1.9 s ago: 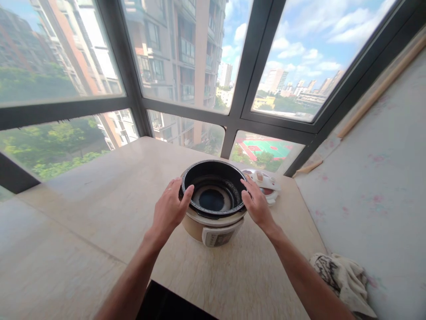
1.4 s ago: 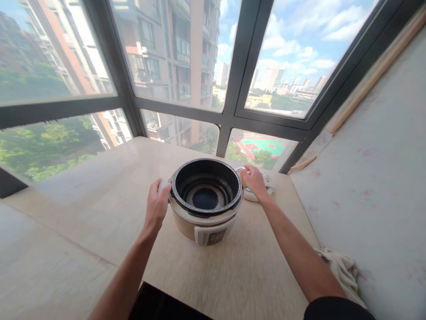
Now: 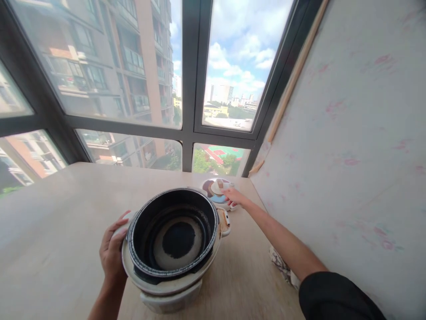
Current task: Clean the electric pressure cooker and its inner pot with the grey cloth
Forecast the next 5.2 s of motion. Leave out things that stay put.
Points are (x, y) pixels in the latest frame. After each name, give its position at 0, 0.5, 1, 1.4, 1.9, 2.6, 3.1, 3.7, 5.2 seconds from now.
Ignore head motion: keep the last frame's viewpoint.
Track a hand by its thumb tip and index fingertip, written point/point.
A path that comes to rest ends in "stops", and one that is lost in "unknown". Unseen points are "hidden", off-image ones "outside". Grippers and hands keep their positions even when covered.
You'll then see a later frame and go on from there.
white and gold electric pressure cooker body: (173, 258) (174, 243) (172, 251) (174, 255) (175, 266) (175, 271) (176, 276) (175, 277) (179, 275)
white and maroon cooker lid: (218, 192) (216, 192) (224, 183) (234, 172) (194, 209) (156, 242) (154, 251) (159, 249) (158, 249)
right hand: (218, 190)/(222, 196) (212, 184)/(219, 182) unknown

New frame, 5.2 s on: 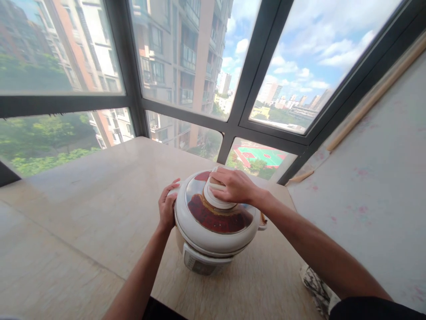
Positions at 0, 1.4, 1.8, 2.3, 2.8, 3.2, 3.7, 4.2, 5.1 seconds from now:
white and gold electric pressure cooker body: (212, 244) (229, 243) (280, 267) (307, 281) (307, 277) (305, 278) (312, 278) (311, 273) (311, 273)
white and maroon cooker lid: (216, 209) (237, 211) (290, 235) (318, 248) (320, 244) (320, 246) (328, 246) (333, 248) (333, 248)
left hand: (176, 193)/(179, 188) (196, 207)/(190, 195) (244, 215)/(233, 201) (264, 223)/(250, 209) (265, 219)/(255, 207) (266, 221)/(256, 208) (265, 219)/(258, 207) (203, 232)/(207, 232) (202, 235)/(206, 236)
right hand: (211, 189)/(213, 185) (281, 215)/(280, 224) (343, 246)/(342, 255) (372, 255)/(365, 259) (395, 284)/(387, 275) (403, 288)/(395, 278) outside (224, 262)/(218, 266) (220, 252)/(214, 253)

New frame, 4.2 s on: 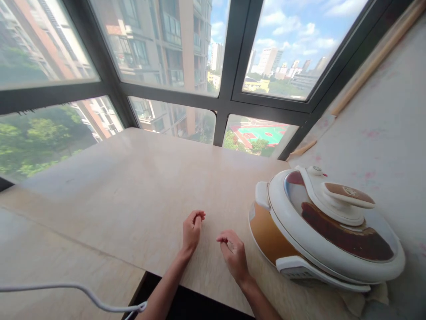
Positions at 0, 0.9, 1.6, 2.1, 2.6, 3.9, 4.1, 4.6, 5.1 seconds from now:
left hand: (201, 215)/(206, 214) (201, 218)/(205, 218) (201, 218)/(206, 218) (202, 218)/(206, 218) (202, 219)/(206, 218) (202, 219)/(206, 219) (202, 218)/(206, 219) (203, 218)/(203, 217) (249, 206)/(243, 208)
right hand: (223, 240)/(218, 244) (221, 231)/(214, 232) (221, 231)/(213, 232) (220, 231)/(213, 232) (220, 231)/(213, 233) (219, 231)/(211, 234) (219, 231)/(211, 234) (230, 259)/(225, 267) (419, 309)/(406, 311)

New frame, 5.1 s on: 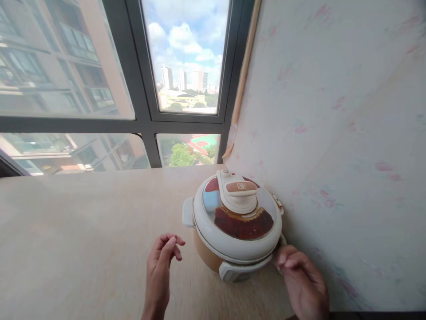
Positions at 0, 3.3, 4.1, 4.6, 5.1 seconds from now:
grey patterned cloth: (281, 255) (281, 255) (256, 236) (174, 243) (52, 295)
left hand: (173, 238)/(173, 240) outside (210, 272)/(212, 260) (174, 282)/(166, 261) (71, 316)/(32, 314)
right hand: (292, 264)/(289, 269) (164, 287)/(163, 276) (253, 252)/(269, 229) (182, 257)/(189, 234) (74, 313)/(73, 284)

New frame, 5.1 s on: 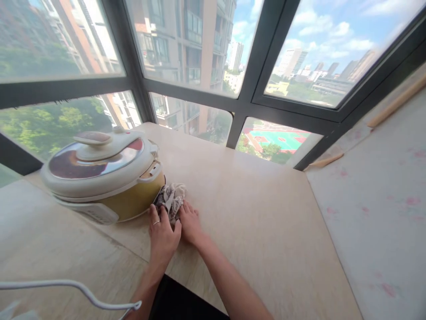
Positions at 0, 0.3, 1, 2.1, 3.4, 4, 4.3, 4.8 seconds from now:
grey patterned cloth: (171, 200) (166, 197) (158, 193) (172, 203) (172, 203) (171, 197) (168, 198) (207, 210)
left hand: (177, 219)/(163, 204) (167, 215)/(160, 199) (161, 205)/(152, 194) (242, 233)/(245, 232) (237, 231)/(241, 230) (185, 207)/(169, 192) (176, 203)/(159, 189) (206, 211)/(200, 199)
right hand: (176, 217)/(177, 200) (158, 224)/(159, 204) (158, 220)/(152, 199) (272, 228)/(264, 225) (267, 230)/(261, 227) stops

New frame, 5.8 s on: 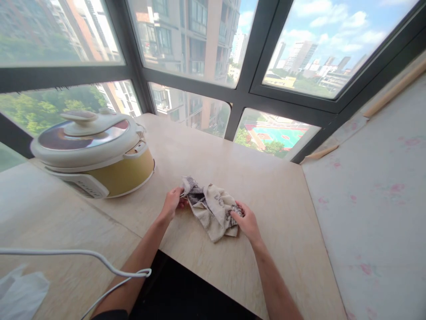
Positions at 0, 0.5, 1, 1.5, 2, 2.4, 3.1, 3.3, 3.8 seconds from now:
grey patterned cloth: (213, 209) (207, 206) (207, 209) (212, 201) (218, 210) (213, 210) (225, 217) (232, 202) (239, 177)
left hand: (185, 185)/(185, 192) (190, 193)/(183, 190) (164, 180)/(156, 176) (139, 178)/(136, 176) (153, 194)/(142, 186) (175, 192)/(176, 181) (156, 178)/(165, 173) (154, 173)/(161, 168) (163, 150)/(168, 151)
right hand: (232, 210)/(233, 202) (217, 210)/(216, 203) (247, 190)/(247, 196) (283, 210)/(288, 218) (292, 235)/(296, 229) (256, 207)/(250, 200) (281, 204)/(280, 206) (303, 196)/(301, 196) (327, 182)/(321, 184)

